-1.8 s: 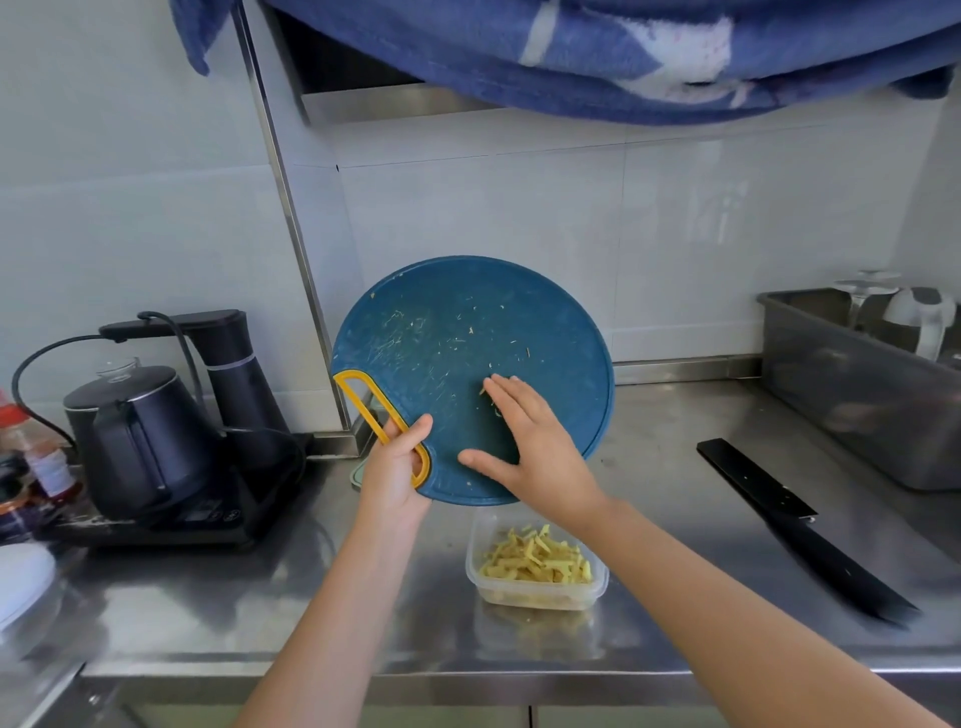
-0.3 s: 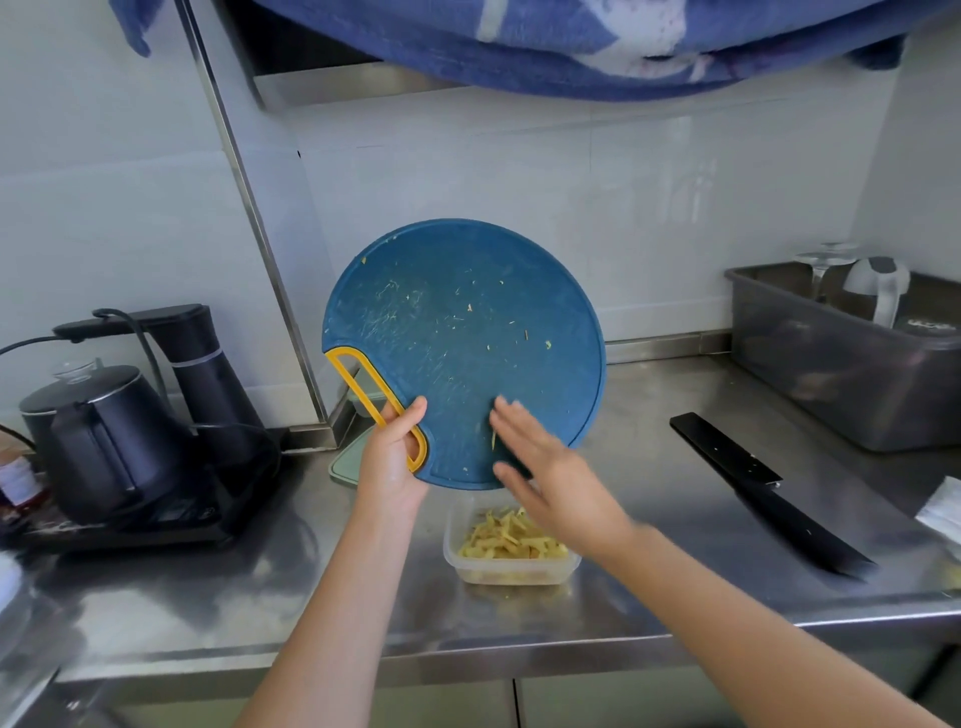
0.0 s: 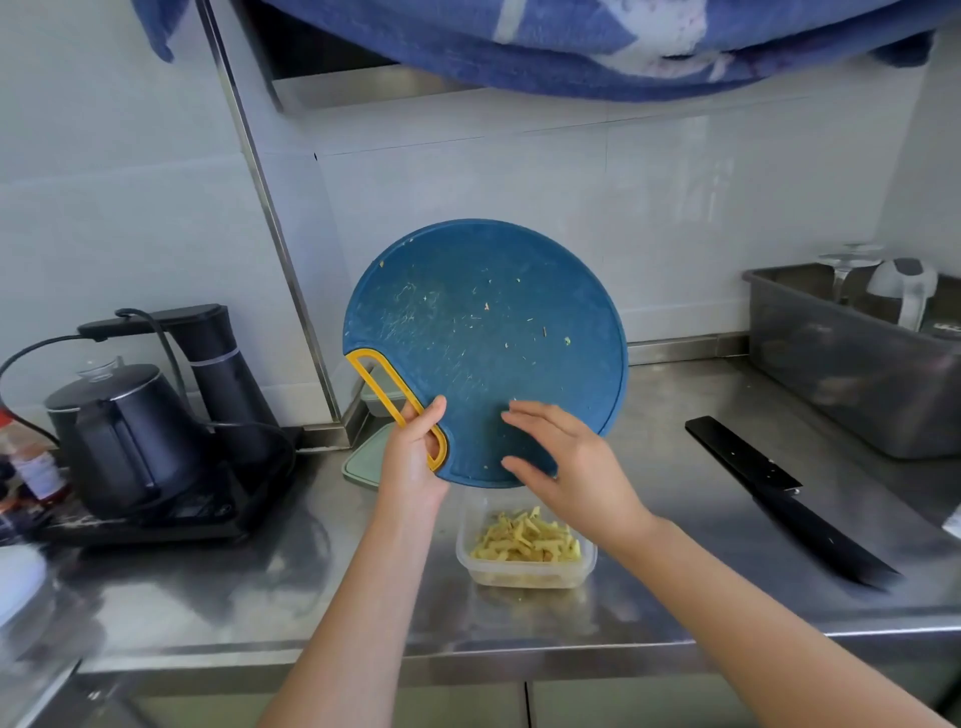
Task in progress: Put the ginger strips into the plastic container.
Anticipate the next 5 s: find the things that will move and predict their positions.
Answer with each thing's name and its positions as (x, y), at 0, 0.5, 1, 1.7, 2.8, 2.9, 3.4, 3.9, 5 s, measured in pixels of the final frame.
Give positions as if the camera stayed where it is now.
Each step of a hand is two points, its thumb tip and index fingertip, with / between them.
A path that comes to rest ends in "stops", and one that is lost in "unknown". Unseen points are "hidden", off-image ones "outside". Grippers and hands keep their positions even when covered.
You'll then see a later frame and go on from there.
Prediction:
round blue cutting board with yellow handle: (485, 353) (486, 340) (504, 374) (592, 433) (577, 459) stops
clear plastic container of ginger strips: (527, 542) (527, 542) (527, 542) (488, 553) (344, 567) (331, 571) (306, 584) (356, 601) (409, 575)
pale green square lid: (368, 458) (368, 458) (368, 458) (368, 458) (349, 474) (347, 471) (310, 525) (350, 501) (398, 542)
left hand: (451, 400)/(456, 375) (452, 390)/(454, 366) (469, 390)/(465, 378) (424, 529)/(436, 491) (302, 547)/(314, 521) (287, 551)/(302, 523) (272, 557)/(284, 530) (317, 565)/(334, 541) (367, 507)/(384, 500)
right hand: (506, 458)/(505, 415) (545, 472)/(526, 465) (583, 414)/(575, 426) (668, 449)/(666, 434) (422, 488)/(418, 465) (405, 493)/(399, 471) (439, 526)/(447, 522) (460, 383)/(456, 410) (510, 447)/(492, 454)

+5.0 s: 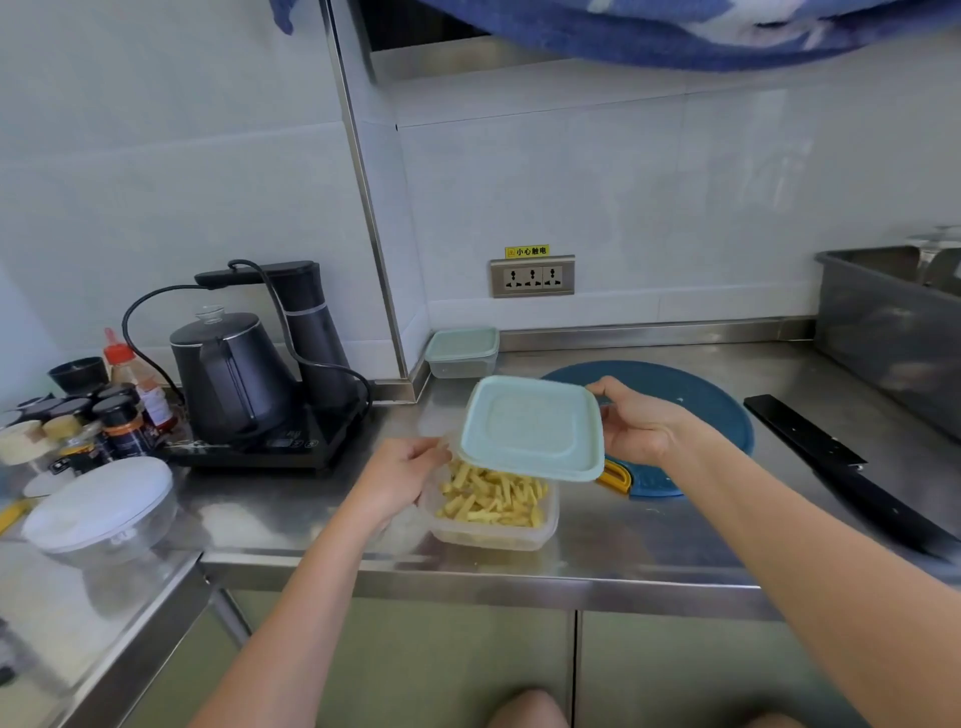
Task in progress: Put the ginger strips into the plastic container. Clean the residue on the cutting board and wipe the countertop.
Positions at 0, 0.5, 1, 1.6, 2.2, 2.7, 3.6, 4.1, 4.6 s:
round blue cutting board with yellow handle: (643, 422) (643, 422) (643, 422) (643, 422) (643, 422) (643, 422) (643, 422) (643, 422) (622, 428)
clear plastic container of ginger strips: (491, 498) (496, 517) (495, 521) (496, 520) (492, 518) (504, 459) (473, 330) stops
pale green square lid: (532, 428) (508, 479) (496, 487) (500, 488) (494, 487) (509, 435) (478, 309) (482, 318) (482, 318)
left hand: (445, 446)/(459, 441) (454, 449)/(464, 464) (453, 464)/(450, 482) (500, 465)/(481, 428) (458, 462)/(436, 438) (490, 461)/(489, 473) (444, 320)/(467, 357) (521, 376)/(502, 394) (510, 361)/(510, 377)
right hand: (577, 402)/(560, 407) (546, 442)/(550, 450) (558, 458)/(550, 474) (511, 432)/(503, 419) (512, 431)/(513, 448) (553, 403)/(543, 426) (685, 409)/(696, 397) (702, 420)/(736, 410) (749, 431)/(770, 443)

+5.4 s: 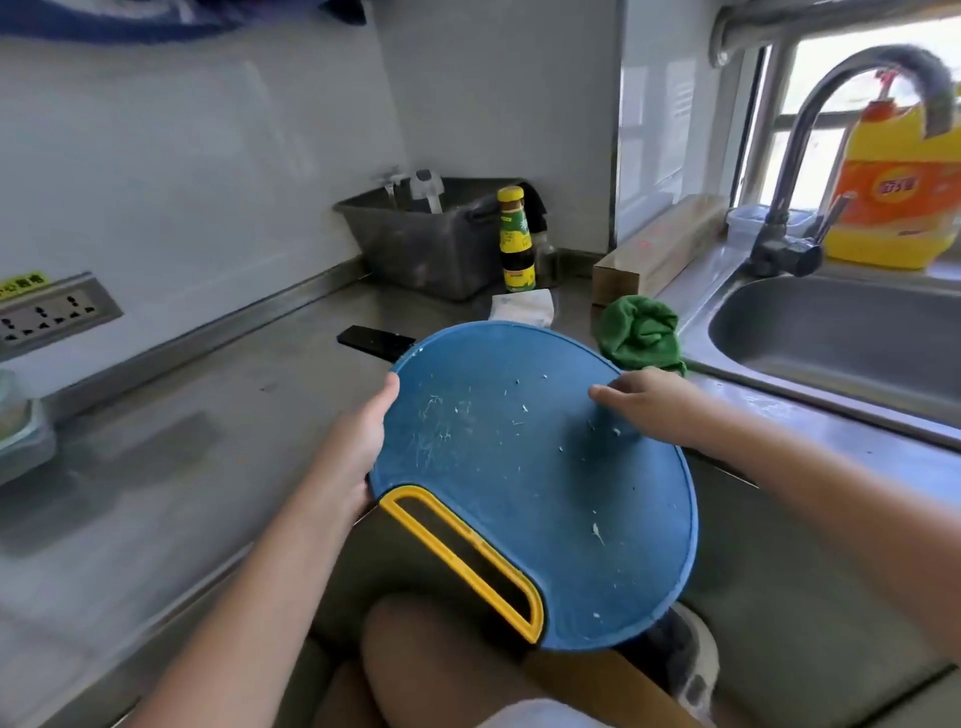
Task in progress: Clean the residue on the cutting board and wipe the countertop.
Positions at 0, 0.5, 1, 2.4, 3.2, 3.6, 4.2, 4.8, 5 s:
round blue cutting board with yellow handle: (533, 480) (498, 476) (514, 508) (578, 560) (598, 590) (588, 612) (606, 662) (607, 674) (593, 649)
left hand: (398, 371)/(420, 404) (373, 392)/(396, 421) (409, 434)/(433, 454) (521, 494)/(510, 546) (532, 506)/(556, 540) (542, 538)/(540, 577) (541, 579)/(554, 585) (552, 566)/(562, 570) (545, 550)/(557, 560)
right hand: (588, 382)/(617, 416) (594, 404)/(594, 419) (590, 448)/(585, 453) (656, 592)/(648, 603) (544, 536)/(532, 494) (583, 529)/(575, 503) (572, 541)/(537, 509) (551, 505)/(515, 482) (567, 468)/(543, 445)

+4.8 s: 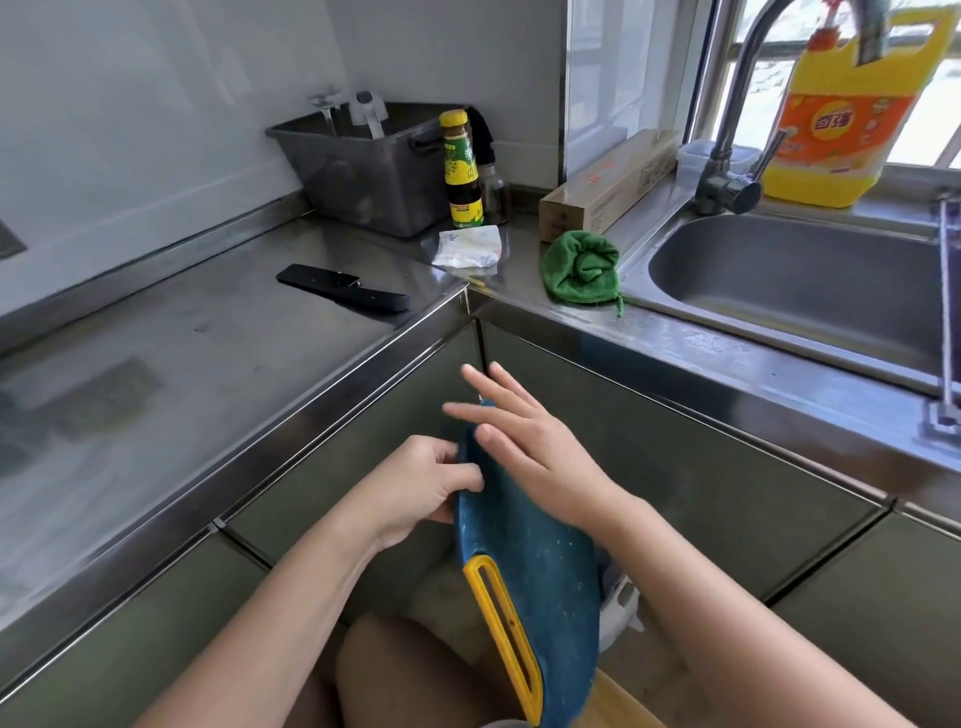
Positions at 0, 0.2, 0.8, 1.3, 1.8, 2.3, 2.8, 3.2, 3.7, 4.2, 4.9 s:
round blue cutting board with yellow handle: (526, 570) (514, 550) (493, 476) (493, 476) (488, 444) (490, 448) (511, 500) (516, 485) (508, 477) (502, 468) (473, 444)
left hand: (479, 481)/(488, 484) (473, 468)/(483, 475) (445, 446)/(458, 450) (447, 438)/(459, 442) (433, 429)/(450, 427) (434, 432)/(451, 428) (465, 473)/(488, 474) (469, 471)/(491, 457) (460, 457)/(482, 446) (450, 447)/(471, 433) (409, 429)/(422, 408)
right hand: (478, 425)/(445, 406) (496, 392)/(476, 373) (542, 485)/(546, 458) (554, 501)/(549, 507) (585, 528)/(577, 533) (583, 504)/(572, 504) (559, 440)/(558, 442) (480, 442)/(477, 386) (504, 448)/(510, 396) (524, 456)/(536, 411) (603, 512)/(599, 499)

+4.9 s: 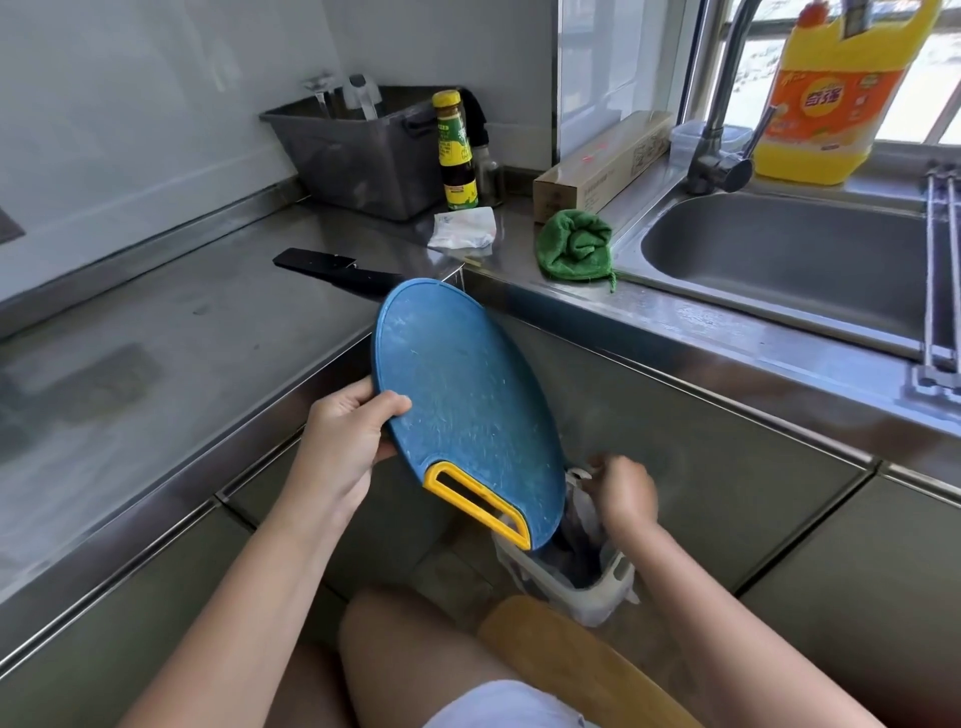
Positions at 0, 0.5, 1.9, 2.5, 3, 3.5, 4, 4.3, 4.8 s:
round blue cutting board with yellow handle: (468, 411) (460, 408) (273, 316) (223, 359) (189, 401) (242, 404) (237, 411) (238, 416) (248, 414)
white paper tissue: (463, 228) (463, 228) (438, 225) (342, 180) (184, 450) (263, 453) (334, 307) (243, 496) (268, 420)
left hand: (406, 398)/(418, 377) (389, 396)/(400, 375) (178, 393)/(204, 357) (178, 465)/(202, 406) (178, 472)/(202, 435) (200, 459)/(250, 423) (192, 464)/(221, 433) (170, 477)/(238, 435) (202, 464)/(269, 434)
right hand: (598, 485)/(593, 472) (616, 478)/(601, 473) (461, 235)/(453, 217) (377, 198)/(368, 189) (198, 441)/(250, 448) (260, 440)/(289, 430) (334, 289)/(365, 296) (253, 472)/(283, 471) (263, 406)/(295, 399)

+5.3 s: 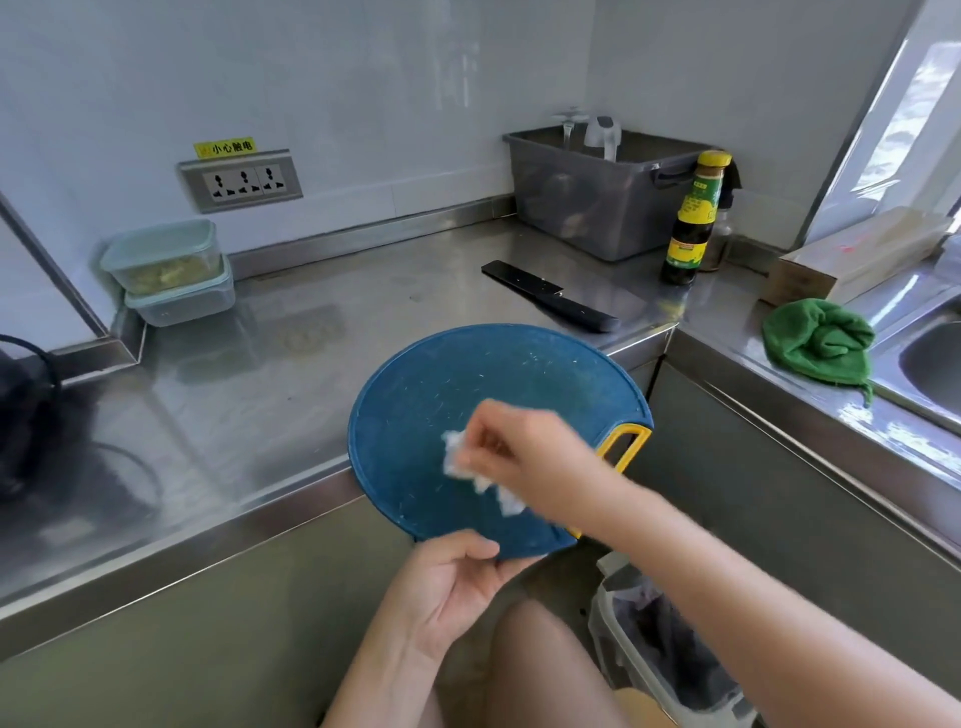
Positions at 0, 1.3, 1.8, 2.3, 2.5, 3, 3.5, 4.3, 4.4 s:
round blue cutting board with yellow handle: (499, 437) (534, 478) (542, 469) (563, 459) (556, 448) (559, 434) (543, 436) (533, 398) (534, 390)
white paper tissue: (475, 471) (634, 377) (561, 389) (413, 496) (399, 453) (437, 375) (586, 226) (678, 295) (704, 279)
left hand: (514, 562)/(510, 468) (498, 638)/(518, 533) (506, 622)/(535, 542) (515, 604)/(546, 545) (488, 591)/(528, 540) (482, 516)/(506, 462) (456, 540)/(475, 466) (450, 496)/(453, 418) (439, 475)/(447, 406)
right hand: (451, 455)/(470, 455) (642, 360)/(662, 374) (572, 377)/(588, 378) (421, 465)/(443, 463) (410, 430)/(431, 439) (439, 349)/(470, 355) (606, 219)/(626, 224) (708, 282)/(710, 304) (735, 266)/(726, 295)

